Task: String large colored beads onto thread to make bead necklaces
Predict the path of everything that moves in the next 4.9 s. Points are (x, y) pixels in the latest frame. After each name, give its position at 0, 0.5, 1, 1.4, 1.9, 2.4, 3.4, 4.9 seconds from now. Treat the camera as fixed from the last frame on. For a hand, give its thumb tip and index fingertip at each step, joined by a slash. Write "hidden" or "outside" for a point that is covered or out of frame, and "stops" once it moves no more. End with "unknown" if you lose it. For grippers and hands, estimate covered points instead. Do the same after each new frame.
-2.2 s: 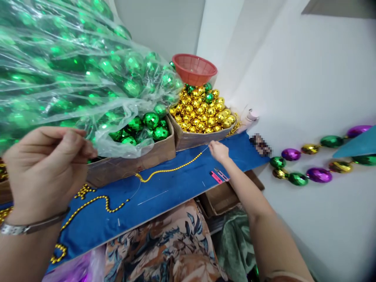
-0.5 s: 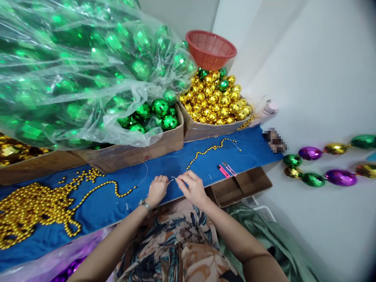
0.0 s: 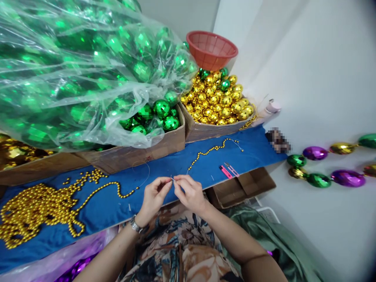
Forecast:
clear plastic bag of green beads: (88, 74) (88, 74) (88, 74) (88, 74) (88, 74) (88, 74) (88, 74) (20, 40)
short gold bead strand on thread: (210, 150) (210, 150) (210, 150) (211, 150) (211, 150) (211, 150) (213, 154) (217, 144)
long metal needle: (172, 179) (171, 181) (171, 181) (172, 182) (172, 182) (174, 180) (187, 125) (170, 193)
left hand: (171, 183)/(171, 182) (171, 185)/(170, 184) (171, 186)/(170, 184) (172, 186)/(171, 184) (172, 188)/(173, 185) (172, 189)/(174, 181) (183, 138)/(185, 135) (134, 148)/(138, 144)
right hand: (177, 184)/(173, 188) (176, 186)/(173, 189) (177, 186)/(173, 189) (177, 186)/(173, 189) (177, 186)/(174, 189) (175, 183)/(174, 177) (217, 146)/(216, 148) (157, 122)/(157, 101)

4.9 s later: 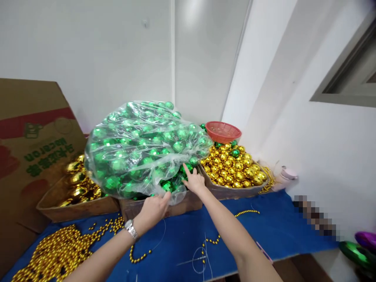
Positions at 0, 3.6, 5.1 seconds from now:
clear plastic bag of green beads: (144, 150) (143, 131) (145, 127)
left hand: (164, 203)/(168, 198) (159, 147)/(160, 138) (161, 147)/(169, 141)
right hand: (183, 181)/(185, 165) (164, 139)/(162, 130) unknown

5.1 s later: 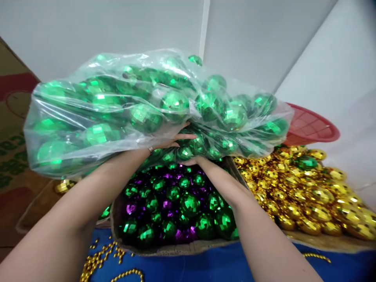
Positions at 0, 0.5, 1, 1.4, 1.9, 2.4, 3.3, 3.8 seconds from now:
clear plastic bag of green beads: (153, 110) (156, 110) (159, 121) (149, 140) (160, 149) (164, 137) (167, 153) (163, 157)
left hand: (180, 145)/(194, 137) (183, 150)/(192, 141) (186, 167)/(196, 159) (190, 194)/(194, 182) (148, 174)/(136, 131) (169, 121)/(166, 124) (170, 193)/(169, 186) (179, 147)/(175, 128)

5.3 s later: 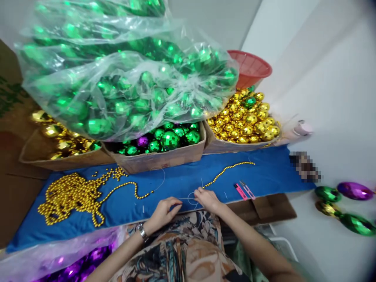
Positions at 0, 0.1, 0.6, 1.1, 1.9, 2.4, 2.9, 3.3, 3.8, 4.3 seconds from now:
short gold bead strand on thread: (226, 168) (226, 168) (226, 168) (211, 170) (212, 164) stops
long metal needle: (187, 198) (188, 187) (183, 165) (252, 153) (192, 163) (173, 172) (172, 175) (173, 176) (176, 179) (177, 181)
large purple faceted bead: (143, 142) (143, 142) (143, 142) (143, 142) (145, 141) (144, 148) (154, 159) (154, 160) (166, 171) (167, 173)
left hand: (181, 205)/(185, 205) (180, 202)/(182, 200) (184, 196)/(184, 200) (186, 176)/(186, 179) (145, 144)/(146, 135) (138, 148)/(140, 142) (146, 157)/(148, 156) (148, 159)/(149, 155) (164, 173)/(162, 160) (166, 176)/(163, 163)
right hand: (197, 198)/(196, 197) (195, 193)/(194, 192) (188, 182)/(185, 185) (247, 162)/(240, 166) (202, 176)/(196, 176) (189, 186)/(182, 185) (188, 187)/(181, 187) stops

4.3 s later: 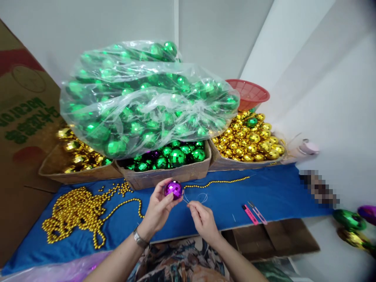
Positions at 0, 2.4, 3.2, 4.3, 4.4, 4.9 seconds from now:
long metal needle: (184, 200) (172, 204) (166, 206) (167, 202) (182, 211) (177, 195)
large purple faceted bead: (174, 190) (180, 209) (176, 212) (174, 209) (177, 209) (184, 215)
small gold bead: hidden hidden hidden (161, 196) (170, 205) (185, 222)
left hand: (174, 194)/(170, 180) (147, 183)/(145, 178) (137, 195)/(138, 194) (163, 200)/(162, 196) (169, 203)/(168, 201) (167, 181)/(167, 171)
right hand: (193, 207)/(186, 208) (192, 218)/(188, 220) (187, 217)/(182, 219) (188, 216)/(182, 216) (187, 215)/(183, 214) (187, 205)/(181, 204)

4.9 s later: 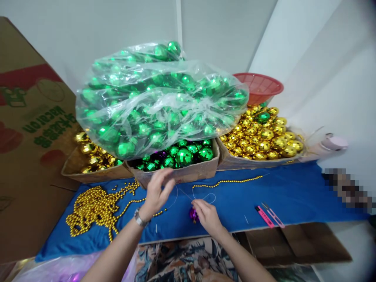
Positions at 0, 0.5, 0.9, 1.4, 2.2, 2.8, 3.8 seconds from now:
long metal needle: (186, 194) (182, 190) (180, 195) (183, 201) (185, 205) (186, 210) (167, 199)
large purple faceted bead: (193, 214) (194, 223) (194, 223) (194, 223) (194, 223) (194, 223) hidden
large green faceted bead: (169, 163) (164, 169) (162, 178) (171, 192) (172, 197) (177, 203) (176, 206)
left hand: (174, 179)/(175, 170) (162, 167)/(162, 157) (160, 177)/(161, 167) (177, 198)/(166, 177) (174, 203)/(168, 185) (180, 210)/(174, 189) (152, 191)/(154, 187)
right hand: (196, 204)/(190, 203) (198, 209)/(190, 202) (196, 211)/(189, 206) (194, 210)/(188, 207) (195, 213)/(188, 211) (192, 214)/(186, 214) (189, 214)/(184, 214)

